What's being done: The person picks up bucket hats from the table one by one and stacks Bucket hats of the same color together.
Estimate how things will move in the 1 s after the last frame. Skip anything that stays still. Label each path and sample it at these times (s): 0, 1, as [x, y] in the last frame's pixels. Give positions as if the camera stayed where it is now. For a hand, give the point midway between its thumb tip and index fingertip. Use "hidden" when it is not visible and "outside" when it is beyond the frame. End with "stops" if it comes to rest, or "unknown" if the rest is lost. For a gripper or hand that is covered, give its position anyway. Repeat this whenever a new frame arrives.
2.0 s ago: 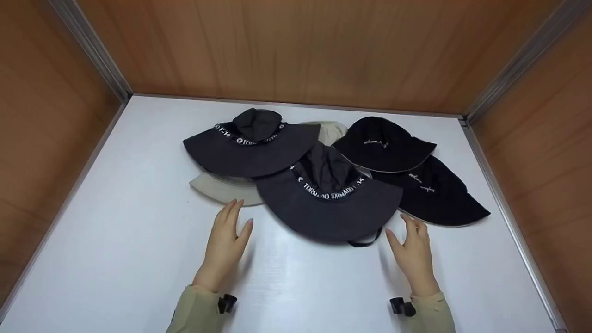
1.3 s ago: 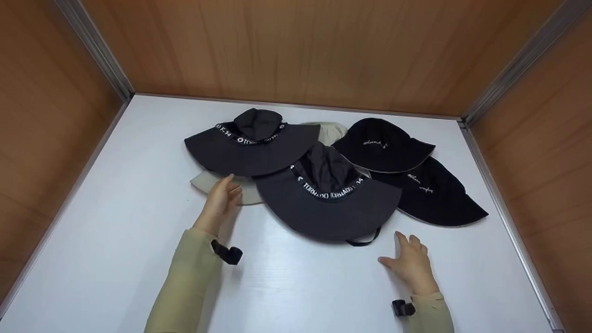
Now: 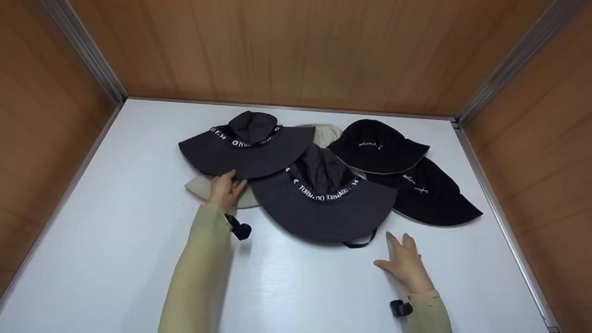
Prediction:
dark gray wide-brim hat with lettered band: [247, 147] [243, 128]
left hand: [224, 171] [221, 151]
right hand: [378, 249] [380, 226]

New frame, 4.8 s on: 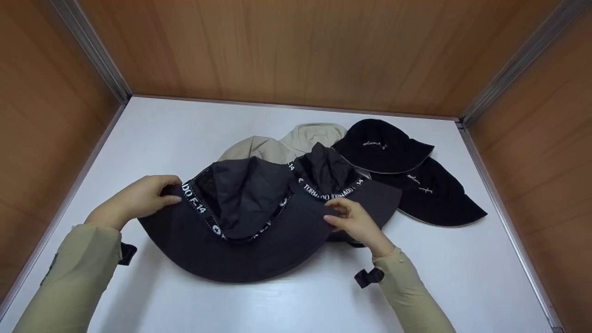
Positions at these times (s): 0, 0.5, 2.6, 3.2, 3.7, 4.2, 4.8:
dark gray wide-brim hat with lettered band: [240, 220] [209, 234] [171, 243] stops
left hand: [178, 196] [153, 205] [146, 185] [231, 196] [259, 207] [270, 205] [289, 203]
right hand: [320, 213] [281, 226] [262, 234] [339, 224] [403, 232] stops

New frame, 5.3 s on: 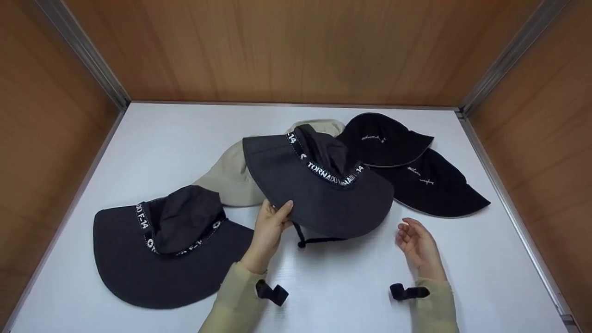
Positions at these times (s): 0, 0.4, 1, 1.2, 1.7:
dark gray wide-brim hat with lettered band: [320, 182] [326, 186] [340, 195] [356, 193] [327, 188]
left hand: [286, 198] [282, 199] [265, 206] [252, 207] [247, 199]
right hand: [403, 219] [408, 201] [402, 195] [413, 190] [392, 185]

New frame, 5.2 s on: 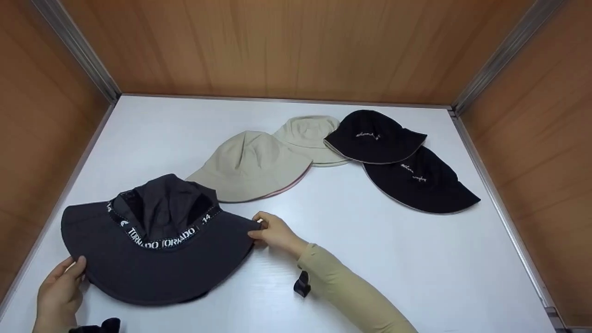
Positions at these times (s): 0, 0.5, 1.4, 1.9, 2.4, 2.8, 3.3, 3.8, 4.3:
right hand: [244, 232] [249, 235] [273, 227] [311, 225] [357, 221] [362, 219] [363, 219] [361, 202] unknown

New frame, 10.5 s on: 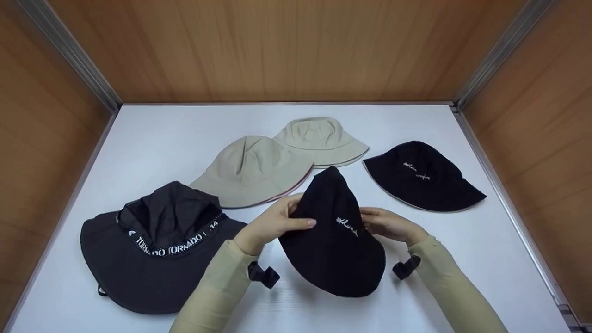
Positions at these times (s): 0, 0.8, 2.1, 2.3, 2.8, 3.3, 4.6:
black bucket hat with white script: [334, 232] [343, 227] [351, 235] stops
left hand: [318, 217] [305, 222] [304, 225] [304, 226] [300, 227] [296, 232] [299, 244]
right hand: [350, 216] [380, 217] [381, 222] [382, 222] [385, 220] [387, 227] [466, 192]

